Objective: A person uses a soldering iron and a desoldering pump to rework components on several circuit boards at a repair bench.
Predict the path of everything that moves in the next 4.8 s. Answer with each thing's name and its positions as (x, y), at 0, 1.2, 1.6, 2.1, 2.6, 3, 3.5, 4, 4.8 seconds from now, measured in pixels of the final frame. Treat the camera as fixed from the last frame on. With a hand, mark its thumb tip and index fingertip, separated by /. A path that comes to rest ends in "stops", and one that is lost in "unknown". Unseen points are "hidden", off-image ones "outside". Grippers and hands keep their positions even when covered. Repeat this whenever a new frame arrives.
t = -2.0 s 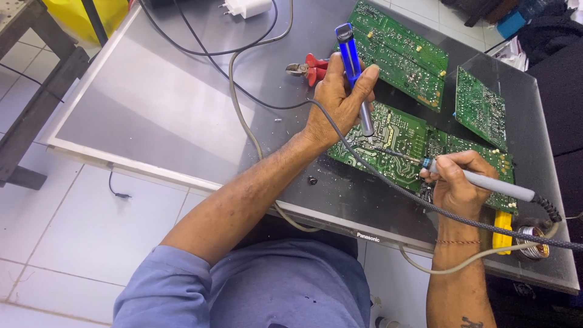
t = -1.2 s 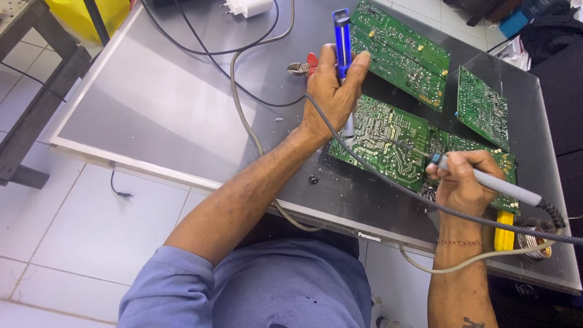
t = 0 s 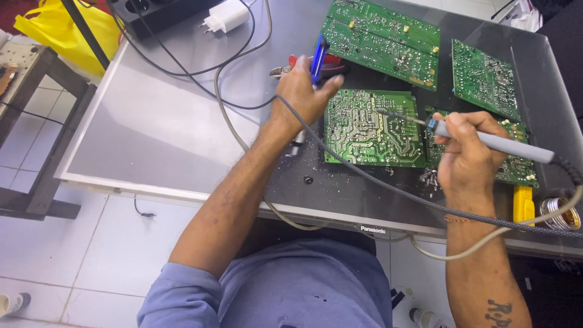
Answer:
grey soldering iron: (487, 140) (465, 150) stops
blue desoldering pump: (314, 77) (326, 73) stops
left hand: (341, 78)/(326, 73) (340, 60)/(332, 64) stops
right hand: (452, 117)/(454, 128) (428, 134)/(426, 141) stops

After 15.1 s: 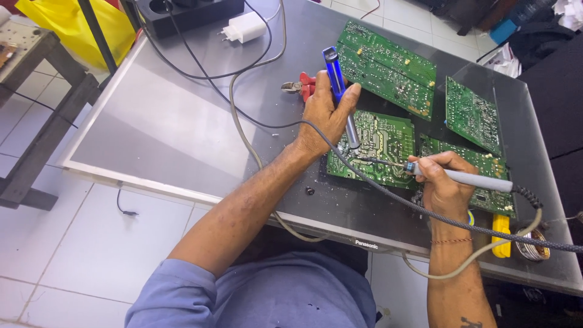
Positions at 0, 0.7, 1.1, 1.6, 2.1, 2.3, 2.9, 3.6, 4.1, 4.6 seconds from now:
grey soldering iron: (457, 177) (457, 176) (458, 175) (464, 177) (478, 179) (474, 180) (459, 149) (458, 151) (470, 151) (464, 152)
blue desoldering pump: (341, 96) (340, 95) (338, 94) (339, 94) (339, 95) (339, 94) (335, 92) (335, 90) (338, 90) (346, 71)
left hand: (355, 86)/(346, 89) (354, 84)/(344, 88) (352, 83)/(342, 88) (353, 84)/(344, 88) (353, 83)/(341, 88) (353, 83)/(343, 87) (348, 80)/(339, 84) (350, 78)/(340, 79) (351, 78)/(340, 79) (362, 58)/(349, 62)
right hand: (423, 158)/(422, 164) (425, 158)/(422, 163) (427, 158)/(424, 162) (433, 160)/(430, 163) (446, 161)/(451, 157) (444, 159)/(446, 165) (436, 126)/(440, 138) (424, 135)/(422, 137) (438, 136)/(436, 137) (431, 138)/(429, 139)

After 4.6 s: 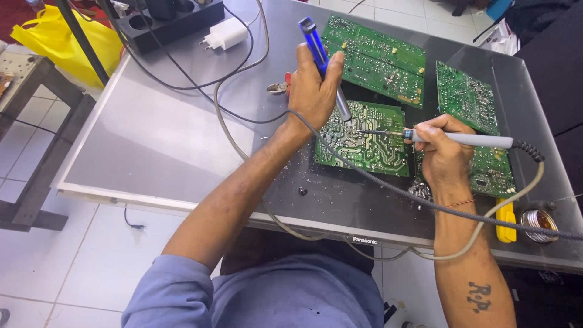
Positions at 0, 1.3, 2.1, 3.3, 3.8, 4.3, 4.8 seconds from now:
grey soldering iron: (455, 138) (453, 140) (448, 144) (445, 146) (444, 154) stops
blue desoldering pump: (325, 68) (322, 85) (315, 82) stops
left hand: (339, 53)/(327, 59) (333, 71)/(325, 73) (326, 67)/(318, 74) stops
right hand: (421, 128)/(419, 128) (416, 131)/(417, 139) (413, 133)/(413, 136) (409, 134)/(409, 139) (405, 138)/(405, 143) stops

